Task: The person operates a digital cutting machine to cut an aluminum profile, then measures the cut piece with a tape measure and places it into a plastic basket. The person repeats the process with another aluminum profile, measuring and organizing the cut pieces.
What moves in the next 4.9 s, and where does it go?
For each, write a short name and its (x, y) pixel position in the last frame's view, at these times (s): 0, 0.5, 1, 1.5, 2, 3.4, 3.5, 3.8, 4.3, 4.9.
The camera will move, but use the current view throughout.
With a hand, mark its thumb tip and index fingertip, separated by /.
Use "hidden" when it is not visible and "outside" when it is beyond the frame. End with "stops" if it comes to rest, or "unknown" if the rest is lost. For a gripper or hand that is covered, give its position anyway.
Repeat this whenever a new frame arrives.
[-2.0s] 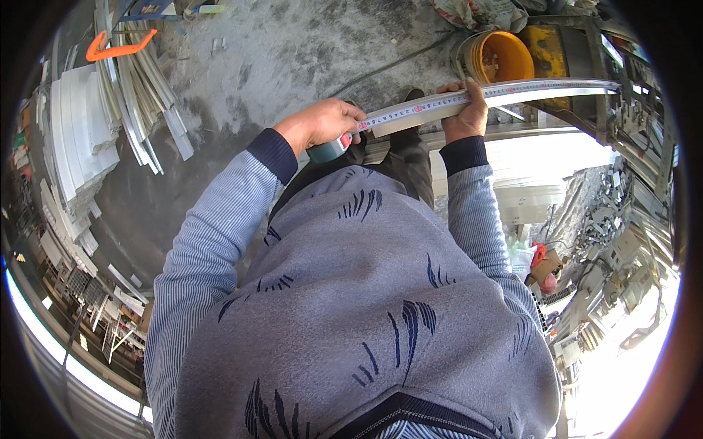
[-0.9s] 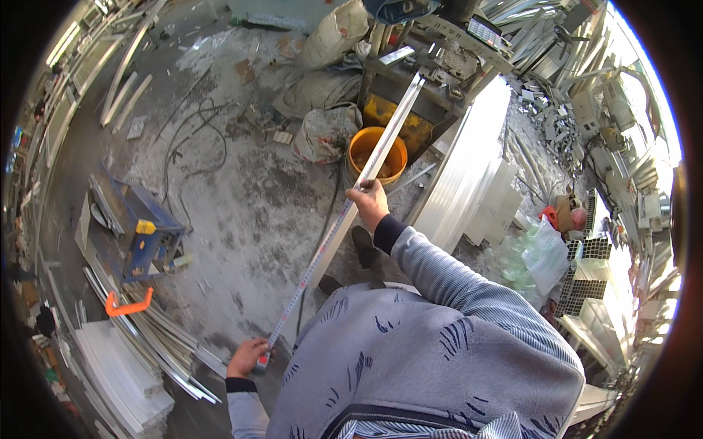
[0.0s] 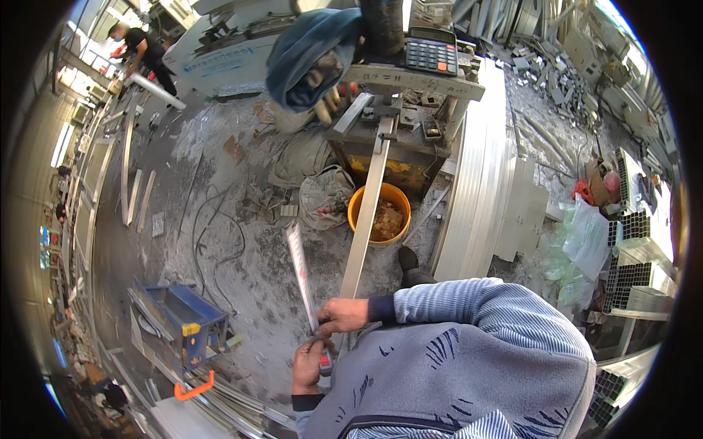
tape measure: (324, 361) (312, 323) (314, 307) (319, 302) (320, 306) (324, 288) (325, 290) (328, 290) (336, 298) (302, 284)
left hand: (318, 344)/(328, 345) (287, 308)/(298, 307) (290, 293)/(300, 291) (296, 290)/(306, 290) (295, 296)/(305, 294) (301, 276)/(311, 275) (301, 277)/(311, 277) (304, 278)/(314, 277) (311, 282)/(322, 282) (280, 269)/(291, 267)
right hand: (322, 331)/(321, 329) (436, 122)/(436, 104) (444, 101)/(444, 71) (426, 92)/(423, 59) (419, 89)/(416, 60) (457, 110)/(467, 74) (462, 114)/(475, 82) (469, 121)/(478, 92) (474, 115)/(479, 90) (480, 306)/(487, 296)

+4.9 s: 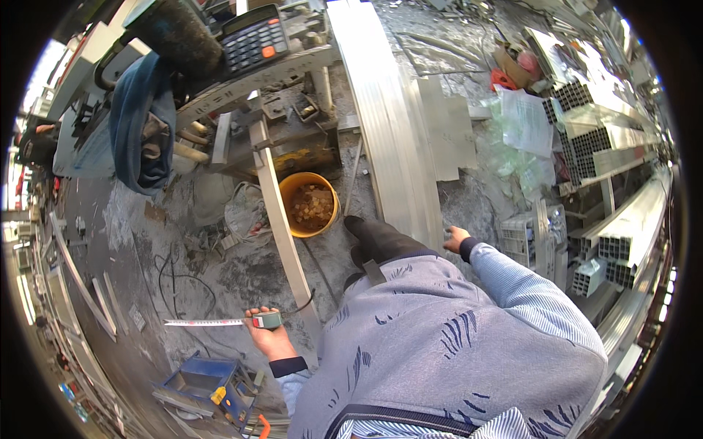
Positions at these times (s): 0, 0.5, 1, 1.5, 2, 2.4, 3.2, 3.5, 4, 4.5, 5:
tape measure: (267, 320) (331, 289) (362, 276) (494, 192) (449, 222) (489, 166) (497, 111) (477, 22) outside outside outside
left hand: (241, 319)/(249, 312) (322, 273)/(330, 274) (356, 259)/(363, 262) (489, 171)/(487, 180) (446, 208)/(444, 215) (488, 159)/(486, 164) (495, 104)/(493, 110) (464, 13)/(468, 20) outside outside outside
right hand: (444, 245)/(446, 230) (464, 265)/(464, 260) (491, 266)/(491, 265) (525, 231)/(523, 225) (571, 155)/(569, 145) (577, 80)/(575, 73) (527, 35)/(523, 32) outside outside outside outside

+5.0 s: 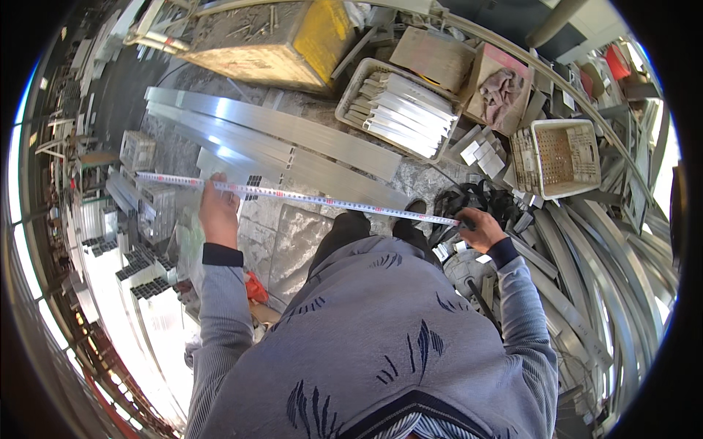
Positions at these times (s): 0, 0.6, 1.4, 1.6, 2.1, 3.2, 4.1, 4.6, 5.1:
tape measure: (467, 223) (481, 234) (567, 143) (574, 134) (565, 102) (509, 42) (492, 32) stops
left hand: (207, 182)/(217, 174) (319, 120)/(332, 125) (393, 19)/(400, 27) (390, 2)/(397, 9) outside/(378, 0) outside (338, 5)/(336, 9) (362, 66)/(361, 74) (377, 130)/(376, 136)
right hand: (462, 234)/(459, 220) (476, 230)/(477, 230) (558, 142)/(556, 144) (570, 131)/(569, 133) (560, 98)/(560, 100) (506, 41)/(507, 42) (488, 32)/(488, 33) stops

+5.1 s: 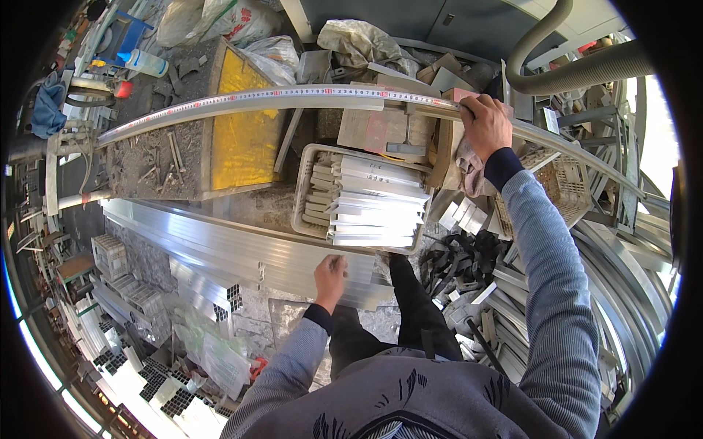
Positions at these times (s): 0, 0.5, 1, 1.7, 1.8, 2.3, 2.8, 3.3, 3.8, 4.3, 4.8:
left hand: (343, 258)/(344, 262) (356, 275)/(357, 279) (355, 283)/(353, 286) (359, 287)/(358, 289) (360, 287)/(358, 289) (343, 136)/(337, 112) (355, 106)/(355, 83) stops

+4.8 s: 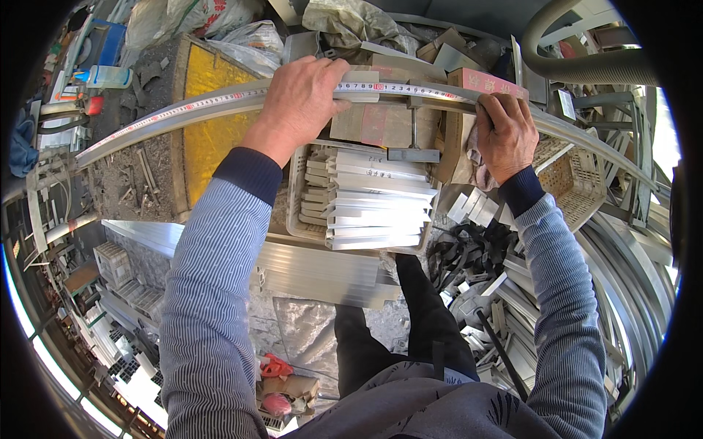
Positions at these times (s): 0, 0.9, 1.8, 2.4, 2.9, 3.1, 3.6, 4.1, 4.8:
tape measure: (484, 104) (485, 105) (485, 104) (482, 103) (480, 103) (490, 104) (531, 233) (417, 322) (356, 300)
left hand: (344, 101)/(339, 76) (345, 98)/(337, 78) (346, 99)/(337, 78) (342, 98)/(338, 76) (341, 98)/(340, 74) (337, 97)/(344, 67) (270, 199)/(264, 200) (407, 331)/(410, 319) (349, 276)/(363, 280)
right hand: (482, 108)/(484, 102) (482, 107)/(484, 101) (482, 107)/(483, 100) (479, 105)/(481, 99) (478, 105)/(479, 98) (486, 103)/(485, 93) (518, 236)/(519, 230) (411, 340)/(416, 301) (372, 305)/(377, 265)

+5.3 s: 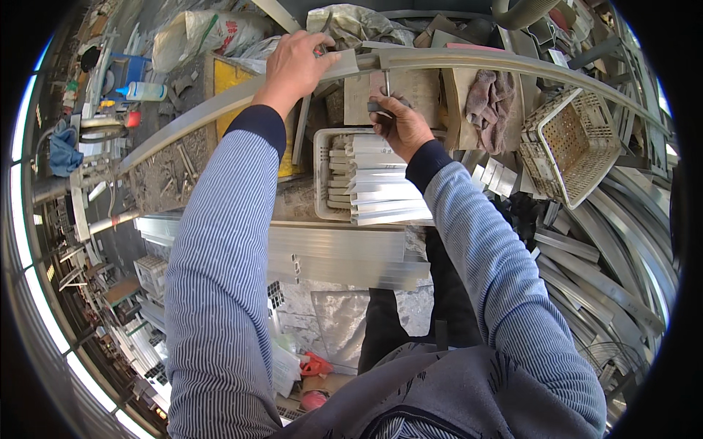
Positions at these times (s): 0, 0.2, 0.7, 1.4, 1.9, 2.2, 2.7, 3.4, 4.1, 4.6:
metal stop clamp with T-handle: (387, 108) (386, 106) (371, 101) (368, 104) (390, 109) (399, 114) (386, 109) (391, 103) hidden hidden
left hand: (335, 57)/(330, 44) (343, 60)/(343, 47) (345, 63)/(350, 49) (364, 73)/(361, 54) (388, 61)/(386, 44) (386, 58)/(385, 42) (384, 63)/(383, 50) (384, 64)/(382, 47) stops
right hand: (382, 97)/(378, 94) (381, 95)/(378, 91) (361, 100)/(366, 97) (361, 105)/(359, 102) (396, 102)/(390, 101) (402, 125)/(392, 109) (393, 101)/(390, 101) (394, 100)/(380, 99) (395, 99)/(385, 105) (399, 97)/(395, 101)

